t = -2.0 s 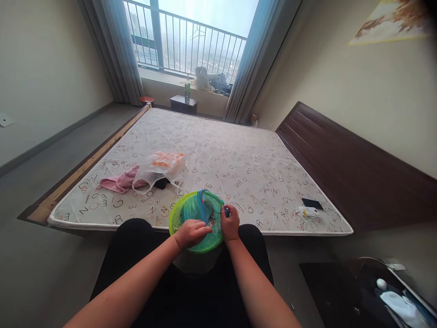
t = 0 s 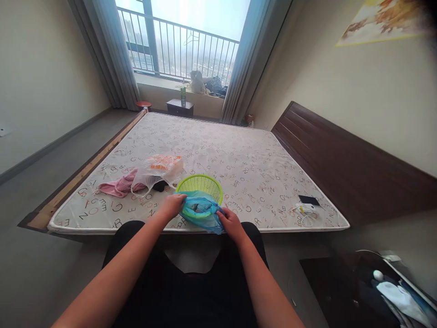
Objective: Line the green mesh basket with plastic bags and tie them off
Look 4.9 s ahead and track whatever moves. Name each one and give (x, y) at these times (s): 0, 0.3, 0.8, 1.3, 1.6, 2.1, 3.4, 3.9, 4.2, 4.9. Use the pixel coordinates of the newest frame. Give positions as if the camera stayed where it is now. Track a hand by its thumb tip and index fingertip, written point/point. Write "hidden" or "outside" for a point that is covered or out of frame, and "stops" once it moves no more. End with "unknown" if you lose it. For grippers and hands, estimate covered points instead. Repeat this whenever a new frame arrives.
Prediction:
blue drawstring trash bag: (200, 210) (197, 211) (199, 208) (206, 218) (204, 220) (200, 212) (194, 208) (194, 204) (196, 207) (195, 208)
left hand: (183, 203)/(188, 200) (174, 195)/(178, 192) (176, 204)/(174, 202) (208, 196)/(208, 199) (209, 192)/(213, 184) (217, 204)/(221, 206) (214, 232)/(217, 239) (213, 212)/(209, 221) (212, 211)/(214, 211) (223, 228)/(218, 237)
right hand: (218, 212)/(214, 213) (223, 223)/(219, 216) (254, 194)/(253, 184) (192, 207)/(195, 197) (203, 204)/(201, 205) (221, 203)/(214, 195) (226, 201)/(229, 203) (223, 199)/(224, 193) (226, 199)/(225, 199) (221, 196)/(218, 204)

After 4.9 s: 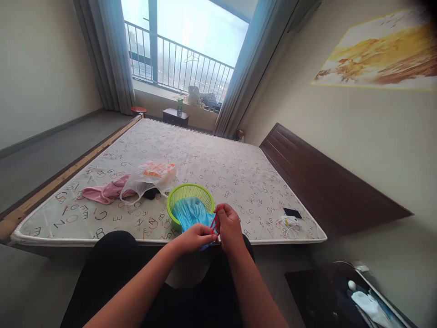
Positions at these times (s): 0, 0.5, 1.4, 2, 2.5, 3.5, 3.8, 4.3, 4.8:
left hand: (219, 237)/(214, 246) (207, 215)/(206, 224) (192, 205)/(195, 207) (204, 213)/(203, 219) unknown
right hand: (219, 205)/(216, 212) (232, 205)/(232, 207) (221, 213)/(217, 219) (213, 216)/(209, 220) (211, 227)/(201, 222) (209, 228)/(207, 227) (209, 226)/(208, 224) (205, 228)/(200, 225) (210, 217)/(209, 220)

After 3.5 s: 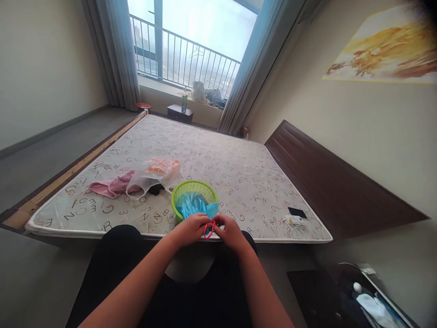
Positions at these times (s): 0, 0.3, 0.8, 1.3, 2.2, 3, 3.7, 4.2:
left hand: (212, 226)/(211, 234) (211, 225)/(214, 231) (211, 225)/(213, 229) (216, 228)/(218, 231) (202, 207)/(203, 216) (206, 210)/(206, 218) (204, 208)/(206, 215) (204, 208)/(206, 214)
right hand: (212, 225)/(211, 225) (212, 223)/(212, 221) (209, 226)/(203, 222) (213, 215)/(213, 218) (214, 214)/(212, 213) (211, 215)/(205, 208) (217, 212)/(214, 209) (215, 213)/(214, 210)

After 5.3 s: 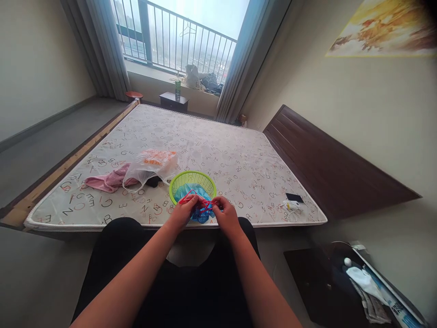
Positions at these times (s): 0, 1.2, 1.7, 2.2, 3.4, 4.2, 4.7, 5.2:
green mesh basket: (193, 192) (193, 192) (193, 192) (193, 192) (202, 201) (204, 194) (200, 196) (197, 194)
blue drawstring trash bag: (197, 202) (198, 200) (198, 199) (195, 197) (186, 173) (181, 173) stops
left hand: (199, 195)/(203, 200) (184, 189)/(186, 197) (185, 189)/(185, 194) (198, 202)/(197, 201) (153, 149)/(157, 151) unknown
right hand: (213, 205)/(211, 203) (238, 194)/(237, 201) (241, 194)/(235, 198) (199, 217)/(194, 206) (216, 215)/(214, 211) (212, 216)/(211, 212) (211, 219)/(209, 214) (207, 218)/(205, 213)

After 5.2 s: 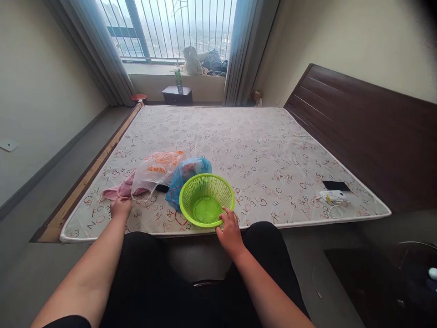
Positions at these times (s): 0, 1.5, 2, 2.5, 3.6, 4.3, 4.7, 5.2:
green mesh basket: (207, 200) (207, 201) (207, 201) (206, 201) (204, 209) (221, 234) (222, 232) (224, 236)
pink cloth: (122, 190) hidden hidden hidden (202, 215) (207, 226) (207, 221) (213, 219)
right hand: (221, 227)/(218, 221) (223, 228)/(216, 223) (221, 228)/(215, 223) (220, 228)/(214, 223) (214, 240)/(214, 232) (217, 230)/(211, 218) (209, 230)/(208, 217) (207, 232)/(207, 216)

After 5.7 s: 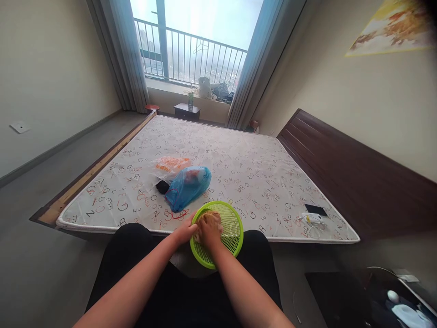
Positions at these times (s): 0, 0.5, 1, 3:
pink cloth: (210, 221) (204, 230) (207, 225) (202, 236)
right hand: (199, 229)/(200, 221) (206, 234)/(208, 224) (203, 225)/(204, 218) (203, 228)/(202, 229)

